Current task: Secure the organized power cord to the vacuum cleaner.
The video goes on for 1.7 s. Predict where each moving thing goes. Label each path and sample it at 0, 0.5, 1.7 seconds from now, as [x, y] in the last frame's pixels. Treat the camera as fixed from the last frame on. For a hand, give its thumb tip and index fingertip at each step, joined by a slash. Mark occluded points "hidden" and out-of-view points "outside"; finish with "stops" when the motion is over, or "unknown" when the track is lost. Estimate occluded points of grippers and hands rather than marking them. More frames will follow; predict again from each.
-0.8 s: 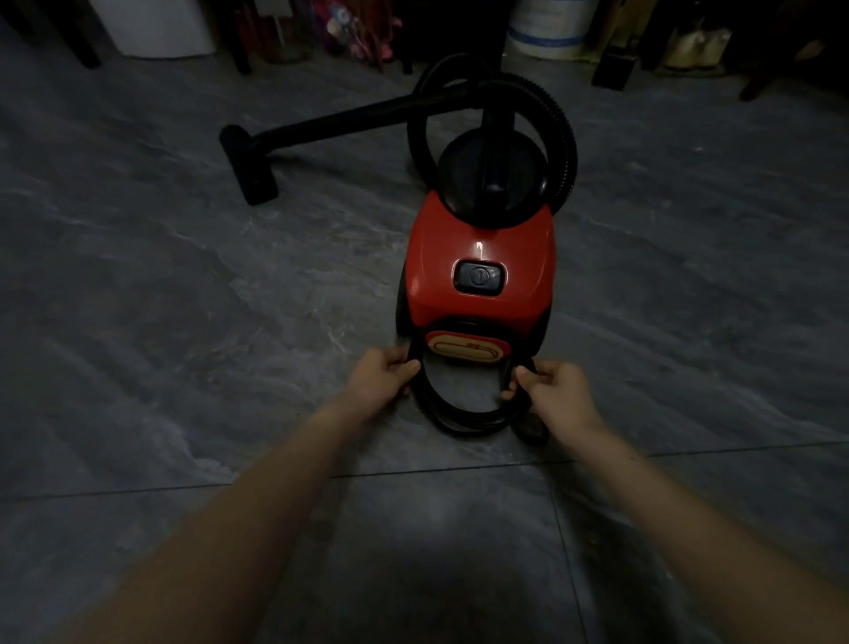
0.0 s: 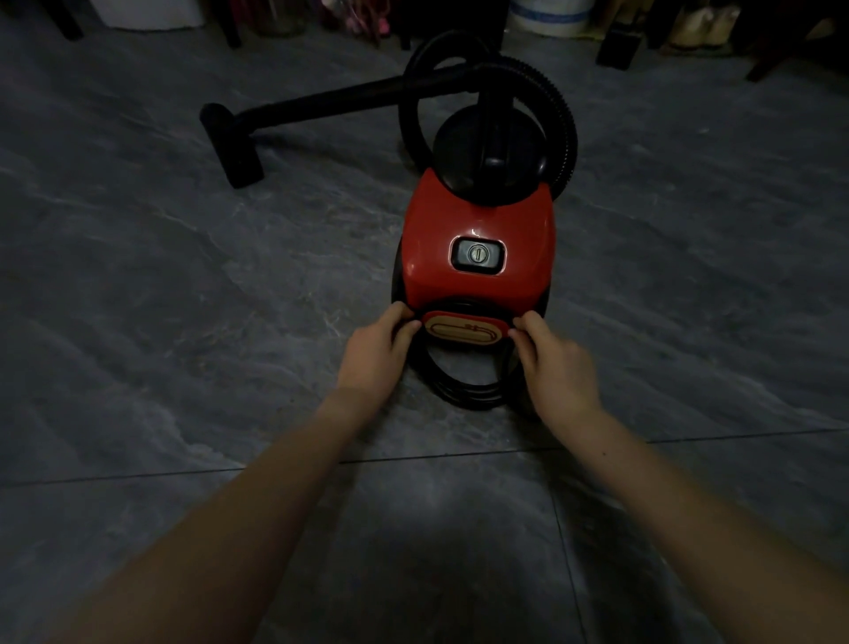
left hand: [415, 320]/[413, 319] [409, 337]/[409, 325] [421, 347]/[414, 331]
right hand: [513, 333]/[518, 334] [517, 339]/[513, 327] [530, 335]/[537, 324]

